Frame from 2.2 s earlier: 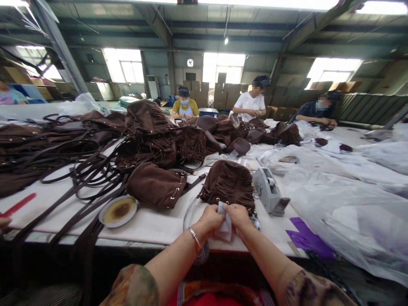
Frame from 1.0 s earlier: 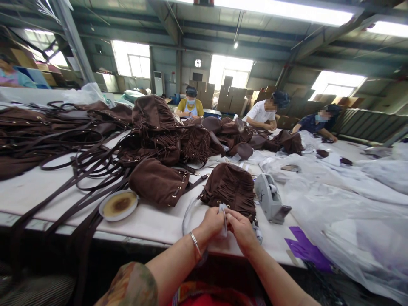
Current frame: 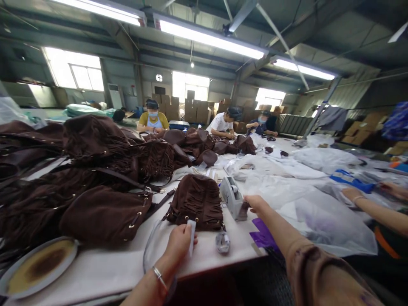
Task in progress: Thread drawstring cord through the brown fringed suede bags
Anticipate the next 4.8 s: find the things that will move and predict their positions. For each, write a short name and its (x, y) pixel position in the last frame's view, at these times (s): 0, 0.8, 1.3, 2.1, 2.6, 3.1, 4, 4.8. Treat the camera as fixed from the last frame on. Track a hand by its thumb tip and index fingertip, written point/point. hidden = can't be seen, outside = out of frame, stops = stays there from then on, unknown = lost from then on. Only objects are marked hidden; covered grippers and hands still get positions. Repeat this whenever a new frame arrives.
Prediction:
left hand: (195, 221)/(194, 233) (193, 224)/(194, 235) (192, 228)/(195, 233) stops
right hand: (243, 192)/(244, 197) (247, 218)/(249, 222) (187, 226)/(191, 231) (196, 227)/(196, 232) (196, 228)/(196, 226) (192, 224)/(196, 231) (191, 229)/(193, 241) (199, 233)/(196, 235)

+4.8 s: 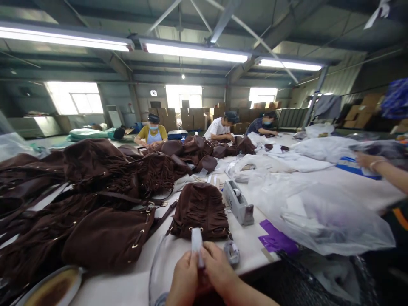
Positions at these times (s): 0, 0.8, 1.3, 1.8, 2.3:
left hand: (203, 247)/(201, 260) (202, 248)/(201, 262) (200, 251)/(200, 264) (191, 261)/(196, 266) (190, 269)/(194, 251)
right hand: (203, 244)/(201, 247) (251, 206)/(249, 208) (252, 224)/(253, 229) (192, 256)/(195, 264) (195, 256)/(195, 266)

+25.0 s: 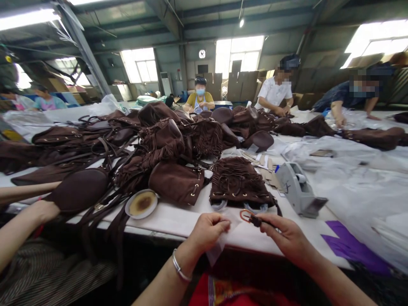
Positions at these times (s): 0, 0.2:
right hand: (261, 224)/(252, 218) (262, 225)/(254, 226)

